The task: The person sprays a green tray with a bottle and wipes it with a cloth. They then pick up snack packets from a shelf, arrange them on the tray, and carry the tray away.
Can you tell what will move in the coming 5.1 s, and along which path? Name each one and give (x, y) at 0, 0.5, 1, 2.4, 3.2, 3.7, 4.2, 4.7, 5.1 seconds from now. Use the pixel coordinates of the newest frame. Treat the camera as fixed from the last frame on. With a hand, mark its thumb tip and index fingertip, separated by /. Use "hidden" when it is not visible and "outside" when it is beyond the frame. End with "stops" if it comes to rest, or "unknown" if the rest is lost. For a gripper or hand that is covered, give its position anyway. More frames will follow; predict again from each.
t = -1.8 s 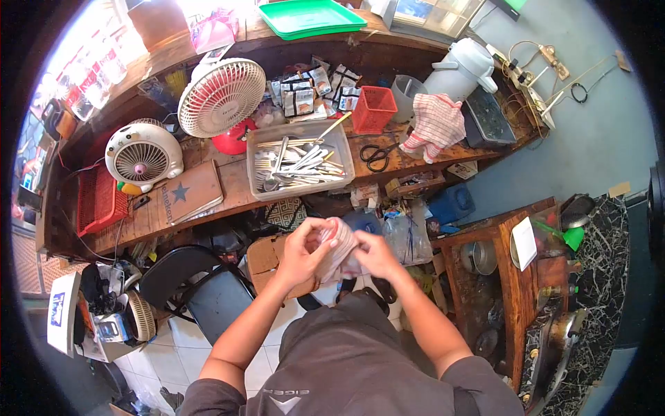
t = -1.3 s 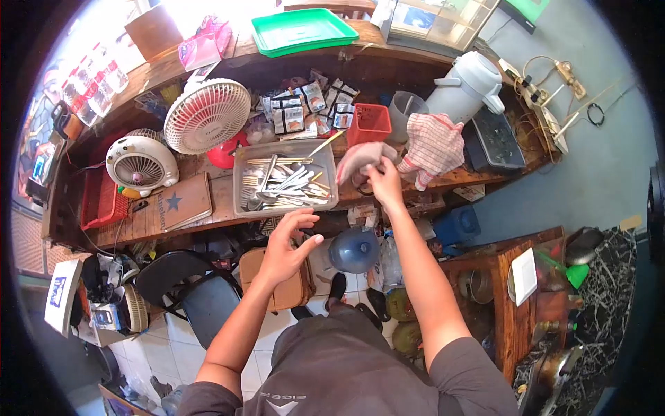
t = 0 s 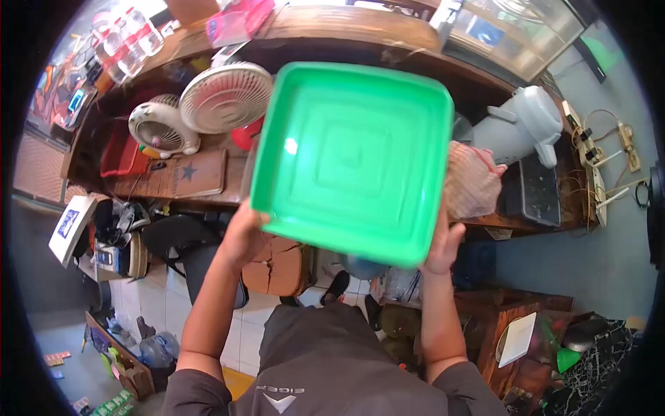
green plastic tray: (353, 159) (251, 287) (261, 263) stops
red and gray plaid cloth: hidden hidden hidden outside outside outside (264, 366) (234, 352) (191, 307)
clear spray bottle: hidden hidden hidden outside outside outside (283, 392) (277, 370) (257, 330)
left hand: (265, 213)/(281, 187) (214, 299)/(217, 288) (237, 278)/(237, 269) outside outside outside (282, 372)/(292, 359) (224, 332)/(239, 326) (179, 302)/(190, 295)
right hand: (460, 225)/(433, 178) (275, 297)/(284, 279) (308, 349)/(322, 339) outside outside outside (270, 385)/(285, 376) (264, 364)/(277, 339) (253, 314)/(256, 307)

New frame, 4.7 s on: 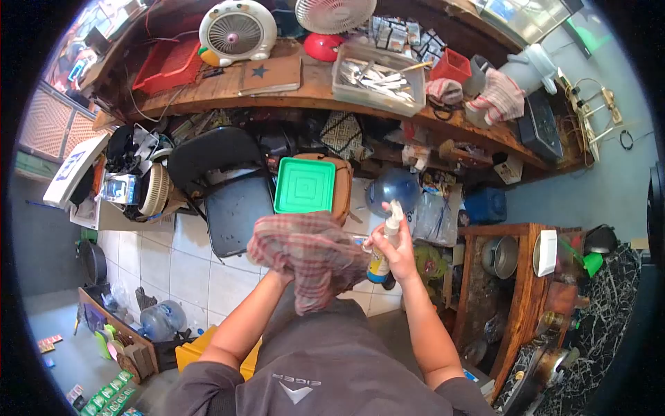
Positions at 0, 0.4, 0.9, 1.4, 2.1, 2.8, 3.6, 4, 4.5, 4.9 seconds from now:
green plastic tray: (306, 187) (306, 187) (306, 187) (301, 188) (311, 181) (308, 189) (320, 190) (300, 197) (315, 183) (323, 186)
red and gray plaid cloth: (306, 255) (241, 215) (239, 211) (248, 211) (290, 180) (297, 182) (308, 185) (302, 179) (296, 180) (303, 176)
clear spray bottle: (386, 244) (337, 223) (322, 208) (334, 217) (335, 219) (334, 223) (343, 224) (333, 226) (349, 218) (355, 223)
left hand: (293, 232)/(311, 224) (224, 211)/(240, 203) (228, 209)/(237, 206) (241, 212)/(249, 209) (301, 190)/(304, 168) (315, 201)/(324, 184) (328, 208)/(336, 194) (328, 192)/(337, 171) (306, 192)/(311, 171) (311, 201)/(326, 174)
right hand: (372, 236)/(384, 204) (335, 201)/(331, 200) (323, 192)/(320, 193) (323, 213)/(331, 208) (323, 218)/(330, 207) (322, 226)/(327, 213) (333, 225)/(337, 212) (322, 227)/(326, 217) (334, 218)/(342, 203) (343, 222)/(352, 207)

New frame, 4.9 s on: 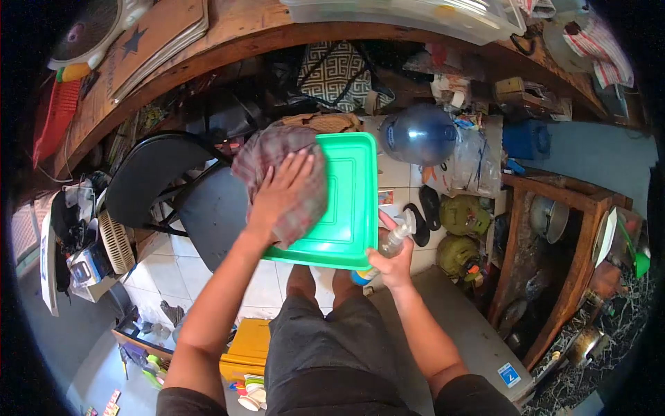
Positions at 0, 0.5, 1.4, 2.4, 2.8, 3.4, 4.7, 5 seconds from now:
green plastic tray: (320, 200) (317, 206) (310, 206) (340, 190) (337, 194) (320, 172) stops
red and gray plaid cloth: (281, 182) (297, 190) (300, 193) (309, 190) (305, 189) (240, 183) (230, 224) (241, 225)
clear spray bottle: (387, 248) (383, 252) (377, 253) (393, 246) (389, 247) (373, 207) (360, 210) (366, 208)
left hand: (307, 214)/(321, 167) (326, 228)/(344, 191) (338, 226)/(349, 183) (342, 236)/(341, 199) (335, 235)/(341, 201) (175, 192)/(185, 190) (202, 238)/(217, 220) (224, 217)/(237, 206)
right hand: (367, 252)/(377, 214) (364, 255)/(373, 218) (354, 256)/(367, 220) (372, 244)/(387, 211) (366, 248)/(380, 215) (361, 203)/(370, 184) (358, 181)/(348, 181) (362, 180)/(352, 182)

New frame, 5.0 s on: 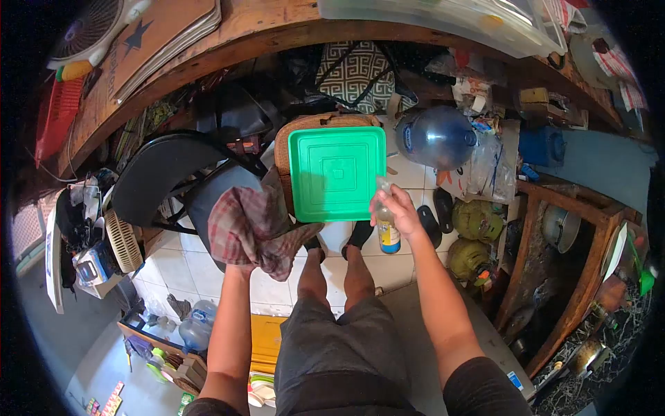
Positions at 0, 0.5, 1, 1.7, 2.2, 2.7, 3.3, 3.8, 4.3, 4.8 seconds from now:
green plastic tray: (338, 174) (339, 174) (351, 189) (346, 201) (350, 194) (341, 204) (346, 211) (356, 199) (345, 192) (337, 211)
red and gray plaid cloth: (255, 229) (323, 187) (315, 188) (317, 186) (309, 200) (298, 197) (301, 203) (328, 231) (330, 223) (323, 219)
clear spray bottle: (387, 217) (393, 203) (400, 220) (397, 230) (418, 235) (417, 238) (423, 236) (430, 233) (420, 227) (407, 232)
left hand: (237, 221)/(250, 208) (346, 182)/(337, 159) (355, 214)/(344, 188) (371, 200)/(361, 166) (319, 206)/(303, 190) (281, 153)/(268, 140) (280, 164)/(278, 154) (340, 236)/(269, 182) (379, 241)/(370, 190) (354, 198)/(341, 161)
right hand: (383, 189)/(373, 189) (379, 198)/(383, 182) (383, 226)/(387, 207) (378, 241)/(381, 216) (395, 234)/(405, 208) (389, 249)/(401, 217) (396, 252)/(404, 216) (404, 236)/(415, 212) (393, 238)/(403, 212) (381, 244)/(390, 211)

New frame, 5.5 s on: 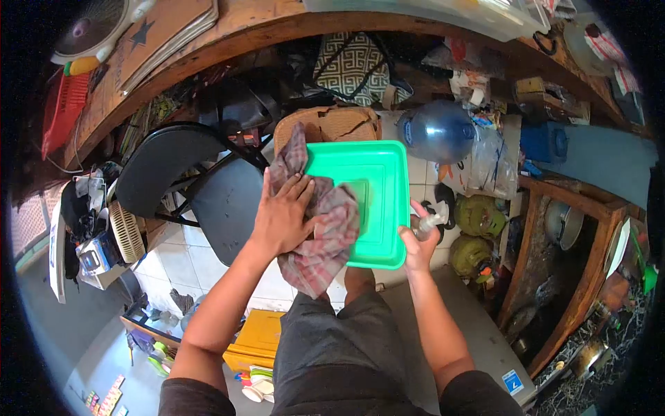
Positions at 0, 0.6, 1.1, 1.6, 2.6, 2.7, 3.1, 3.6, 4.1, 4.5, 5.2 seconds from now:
green plastic tray: (348, 203) (357, 173) (362, 147) (365, 146) (353, 160) (354, 156) (349, 185) (336, 166) (333, 161) (344, 161) (344, 161)
red and gray plaid cloth: (314, 218) (334, 208) (335, 197) (335, 199) (322, 203) (318, 192) (315, 201) (189, 169) (220, 210) (202, 256) outside
clear spray bottle: (426, 225) (429, 221) (425, 207) (426, 218) (414, 226) (403, 224) (408, 224) (386, 199) (392, 194) (378, 252) outside
left hand: (314, 213)/(309, 180) (361, 265)/(374, 246) (353, 247)/(367, 214) (374, 248)/(361, 218) (330, 201)/(311, 162) (345, 204)/(331, 164) (282, 164)/(289, 150) (164, 208)/(167, 198) (192, 218)/(197, 208) (215, 266)/(207, 251) outside
right hand: (400, 227)/(408, 201) (399, 219)/(412, 201) (393, 207)/(406, 188) (392, 211)/(411, 191) (382, 225)/(399, 200) (374, 224)/(388, 199) (389, 225)/(398, 202) (375, 189)/(383, 171) (379, 184)/(386, 175) (349, 245)/(361, 219) outside

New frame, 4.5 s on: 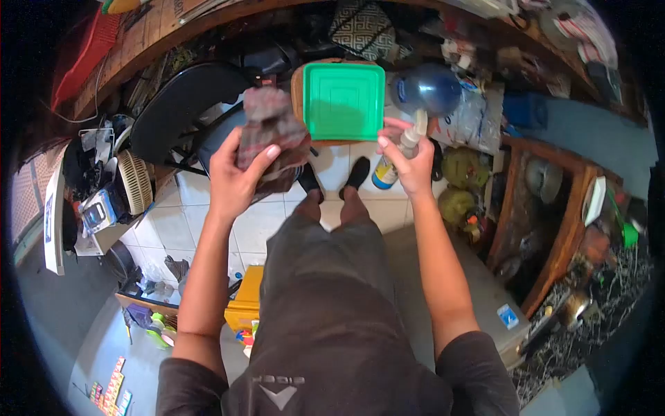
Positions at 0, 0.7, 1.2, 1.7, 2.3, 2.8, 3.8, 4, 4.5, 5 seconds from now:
red and gray plaid cloth: (272, 135) (451, 333) (448, 390) (486, 384) (478, 370) (485, 384) (485, 384) hidden hidden hidden
clear spray bottle: (399, 154) (502, 340) outside (455, 412) (446, 399) outside hidden hidden hidden hidden
left hand: (276, 151)/(265, 142) (451, 318)/(463, 291) (432, 360)/(443, 356) (485, 389)/(493, 383) (456, 364)/(469, 371) (494, 375)/(496, 370) (351, 195)/(313, 182) (368, 92)/(340, 79) unknown
right hand: (379, 143)/(386, 127) (495, 344)/(507, 338) outside outside (449, 403)/(449, 408) outside (505, 267)/(514, 256) (534, 163)/(539, 151) unknown

